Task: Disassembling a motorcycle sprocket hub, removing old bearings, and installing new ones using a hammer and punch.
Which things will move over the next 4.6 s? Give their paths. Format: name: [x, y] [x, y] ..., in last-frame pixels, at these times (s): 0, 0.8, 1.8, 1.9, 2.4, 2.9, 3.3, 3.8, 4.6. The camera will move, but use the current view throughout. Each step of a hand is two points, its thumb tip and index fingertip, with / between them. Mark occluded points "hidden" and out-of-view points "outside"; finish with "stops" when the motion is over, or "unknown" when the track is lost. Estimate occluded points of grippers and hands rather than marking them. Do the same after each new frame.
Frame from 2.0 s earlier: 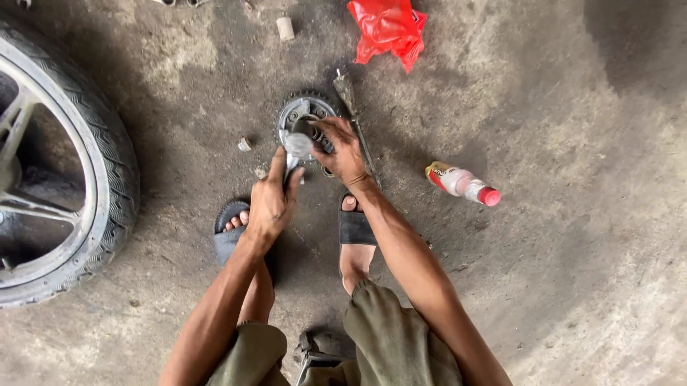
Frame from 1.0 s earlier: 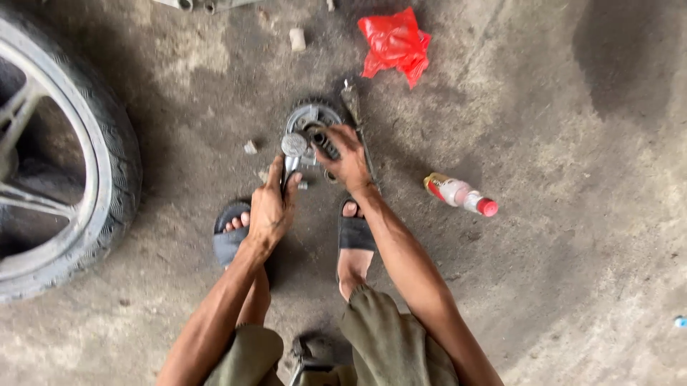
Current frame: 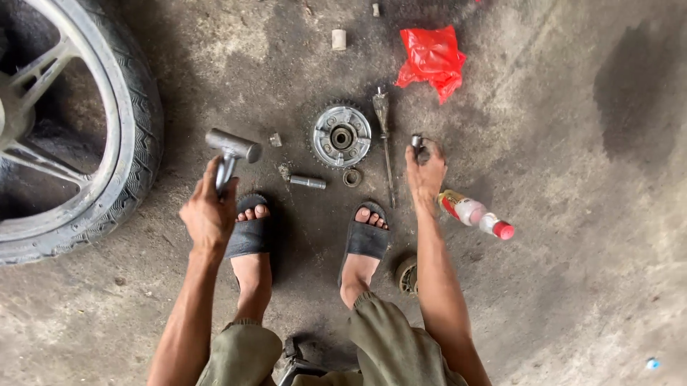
steel hammer: [228, 163] [204, 178] [199, 174] [204, 194] stops
long steel socket: [418, 144] [386, 145] [382, 136] [380, 168] [397, 181] stops
red bearing box: hidden outside outside outside outside outside outside [349, 12] [460, 79]
red bearing box: hidden outside outside outside outside [483, 45] hidden hidden [508, 78]
left hand: [238, 179]/[220, 158] [232, 199]/[215, 183] [224, 187]/[209, 171] [248, 187]/[232, 164] [283, 190]/[270, 177] [261, 196]/[269, 181] [267, 200]/[275, 184] [261, 187]/[261, 171] [268, 185]/[266, 169]
right hand: [408, 143]/[419, 140] [376, 153]/[380, 148] [372, 144]/[371, 143] [363, 164]/[363, 163] [394, 96]/[400, 97] [490, 30]/[493, 35] [385, 25]/[388, 3] [403, 39]/[418, 22] [455, 113]/[454, 100]

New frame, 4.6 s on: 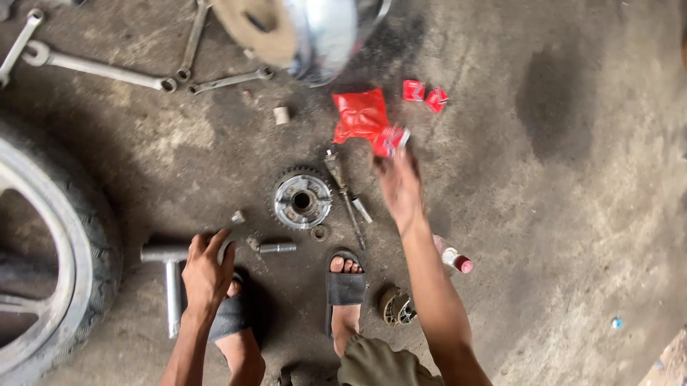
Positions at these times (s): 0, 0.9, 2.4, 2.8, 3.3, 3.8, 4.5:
red bearing box: [392, 140] [269, 260] [309, 282] [397, 186] [487, 151] stops
red foil wrapper: hidden hidden hidden [302, 248] [310, 260] [310, 263] [290, 255]
left hand: [234, 247]/[229, 231] [285, 267]/[286, 254] [286, 247]/[313, 242] [293, 262]/[283, 238] [289, 280]/[283, 262] [286, 285]/[283, 272] [275, 290]/[260, 269]
right hand: [397, 152]/[394, 137] [288, 274]/[289, 236] [327, 306]/[330, 283] [363, 220]/[388, 184] [313, 263]/[310, 247] [301, 280]/[295, 259] [295, 263]/[292, 254]

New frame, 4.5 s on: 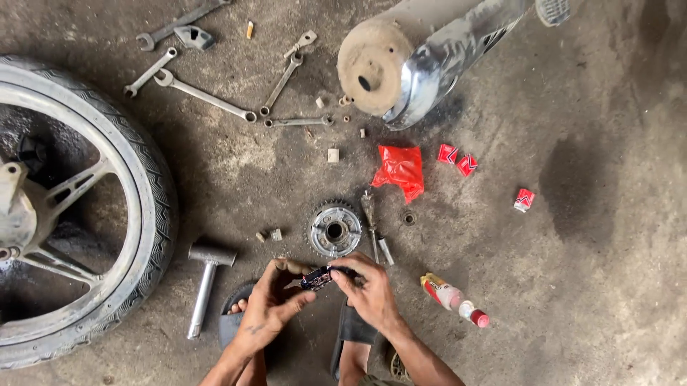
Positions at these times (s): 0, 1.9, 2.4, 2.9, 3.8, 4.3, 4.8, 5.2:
red foil wrapper: [320, 278] hidden hidden [367, 307] [202, 215] stops
small foil strip: hidden hidden hidden hidden [277, 250] [257, 246] stops
red-sealed bearing: hidden hidden hidden hidden [361, 254] [340, 235] [338, 227] [337, 227]
small metal spacer bushing: [261, 236] [261, 236] [261, 236] [261, 236] [246, 243] [238, 246] [268, 250] [324, 235]
left hand: [313, 298]/[302, 277] outside outside [346, 324]/[367, 297] [270, 245]/[267, 231] [249, 252]/[244, 237] [274, 254]/[274, 239] [318, 244]/[325, 228]

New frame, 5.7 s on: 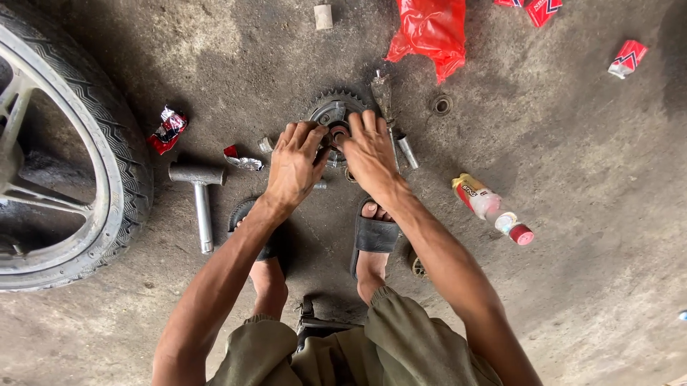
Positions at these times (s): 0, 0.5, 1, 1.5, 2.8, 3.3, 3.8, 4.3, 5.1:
steel hammer: [201, 197] [201, 197] [201, 197] [201, 197] [349, 215] [353, 212] [356, 237] [336, 199] [330, 200]
long steel socket: [407, 150] [407, 150] [407, 155] [423, 149] [358, 152] [360, 154] [358, 151] [356, 150] [354, 148]
red-sealed bearing: [338, 134] [338, 137] [338, 137] [336, 148] stops
left hand: [327, 148]/[328, 129] [333, 150]/[334, 134] [338, 143]/[339, 135] [313, 153]/[301, 129] [350, 229]/[341, 200] [358, 230]/[352, 210] [355, 237]/[352, 210] [351, 220]/[344, 187] [345, 219]/[334, 183]
right hand: [344, 143]/[346, 142] [350, 144]/[348, 140] [401, 162]/[412, 151] [403, 154]/[412, 146] [342, 161]/[352, 149] [344, 160]/[356, 151] [340, 160]/[346, 151] [341, 152]/[349, 146] [343, 158]/[345, 146]

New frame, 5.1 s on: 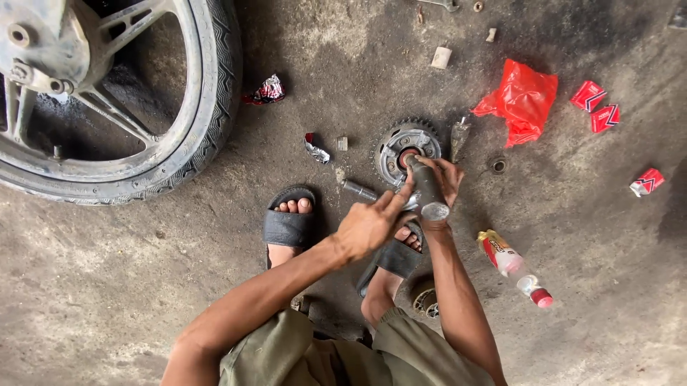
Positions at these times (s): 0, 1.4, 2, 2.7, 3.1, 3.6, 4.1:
steel hammer: [416, 197] [253, 170] [253, 170] [253, 170] [249, 164] [271, 164] [396, 179]
sprocket hub: [408, 153] [405, 153] [424, 154] [388, 147] stops
long steel socket: [413, 163] [470, 172] stops
red-sealed bearing: [408, 159] hidden [490, 189] [386, 153] [386, 151] [397, 155] hidden
left hand: [409, 221]/[411, 186] [378, 177]/[377, 179] [409, 143]/[409, 141] [327, 150]/[321, 136] [264, 169]/[239, 154] [281, 173]/[268, 160] [388, 181]/[388, 155]
right hand: [407, 169]/[417, 158] [407, 174]/[405, 155] [497, 192]/[497, 179] [387, 154]/[390, 144] [387, 155]/[389, 143] [395, 167]/[404, 146] [481, 171]/[495, 173]

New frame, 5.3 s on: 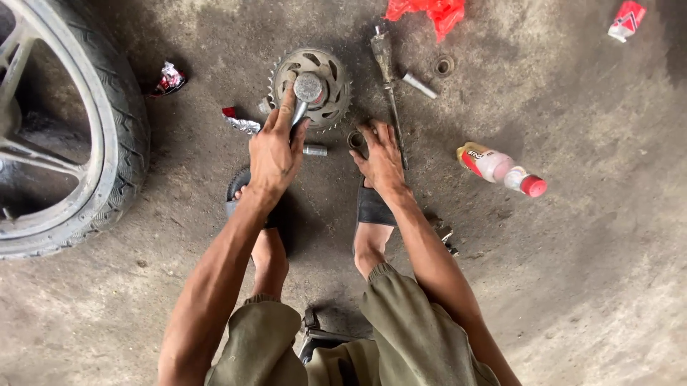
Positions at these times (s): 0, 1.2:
long steel socket: [420, 85] [407, 68]
right hand: [351, 154]/[357, 127] [404, 73]/[417, 65]

